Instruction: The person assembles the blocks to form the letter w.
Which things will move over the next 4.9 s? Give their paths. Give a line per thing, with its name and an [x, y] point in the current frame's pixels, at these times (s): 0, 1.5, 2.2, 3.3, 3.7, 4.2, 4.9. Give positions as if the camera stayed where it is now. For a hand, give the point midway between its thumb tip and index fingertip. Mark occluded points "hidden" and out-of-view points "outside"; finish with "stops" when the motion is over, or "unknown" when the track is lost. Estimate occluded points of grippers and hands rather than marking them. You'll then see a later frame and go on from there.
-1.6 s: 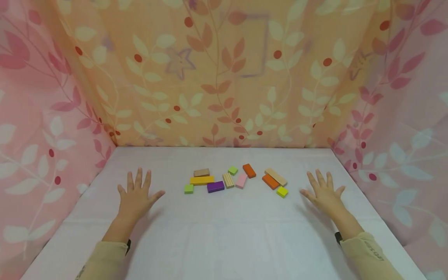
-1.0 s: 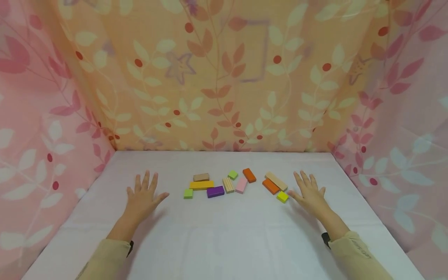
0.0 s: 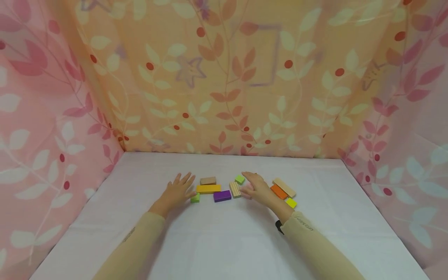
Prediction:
plain tan wooden block: [208, 181] [209, 181] [200, 175] [193, 211] [192, 206] stops
left hand: [194, 185] [205, 182] [196, 173] [192, 216] [192, 208] [189, 207] [185, 205]
right hand: [241, 182] [217, 189] stops

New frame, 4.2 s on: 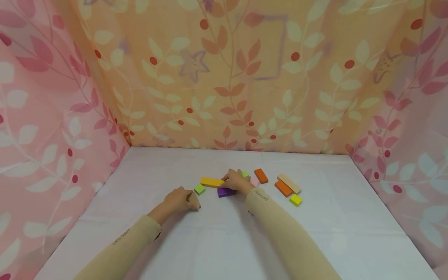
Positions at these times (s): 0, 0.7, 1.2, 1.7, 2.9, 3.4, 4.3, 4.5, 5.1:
long yellow block: [213, 183] [213, 180] [217, 197] [205, 218] stops
small green square block: [199, 189] [199, 189] [199, 189] [199, 189] [199, 189] [199, 189] [202, 191] [205, 189] [218, 211]
right hand: [220, 185] [219, 183] [221, 201] [207, 222] [199, 224] [210, 197] [203, 191] [207, 190] [220, 215]

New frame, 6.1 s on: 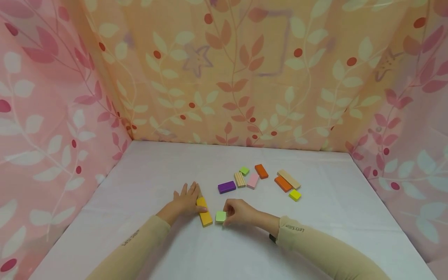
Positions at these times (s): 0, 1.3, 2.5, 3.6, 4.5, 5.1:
purple block: [226, 187] [226, 187] [226, 187] [227, 189] [231, 190] [232, 200]
right hand: [223, 220] [218, 220] [222, 201] [230, 189] [233, 183] [232, 195]

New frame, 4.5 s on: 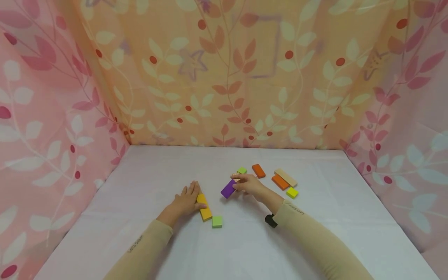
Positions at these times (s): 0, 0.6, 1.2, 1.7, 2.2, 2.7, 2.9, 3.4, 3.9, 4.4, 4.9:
purple block: [229, 189] [230, 200] [228, 205] [226, 207] stops
right hand: [231, 183] [231, 195] [228, 201] [227, 203] [227, 204] [228, 201] [234, 193] [238, 182] [237, 187] [238, 187] [243, 183]

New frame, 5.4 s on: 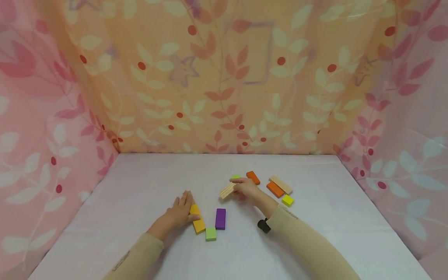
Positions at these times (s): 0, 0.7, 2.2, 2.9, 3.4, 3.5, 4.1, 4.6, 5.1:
striped wooden block: [227, 191] [225, 196] [222, 200] stops
small green square block: [235, 177] [235, 177] [235, 177] [235, 177] [235, 177] [235, 177] [235, 178] [232, 185] [230, 189]
right hand: [231, 186] [223, 191] [222, 199] [221, 200] [230, 190] [233, 187] [236, 181] [232, 187] [230, 190]

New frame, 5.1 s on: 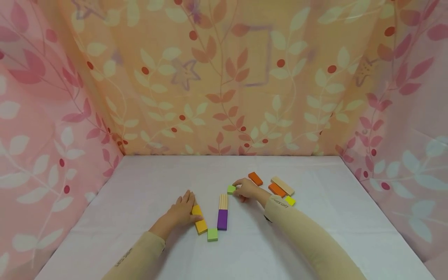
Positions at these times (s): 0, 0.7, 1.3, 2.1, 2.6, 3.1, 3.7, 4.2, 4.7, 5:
pink block: hidden hidden hidden [252, 186] [251, 187] [251, 187] [253, 191] [248, 201] [245, 204] [244, 203]
left hand: [196, 207] [227, 213] stops
right hand: [232, 190] [233, 191] [233, 192] [251, 185] [250, 187] [249, 186] [253, 187] [246, 196] [244, 200] [243, 200]

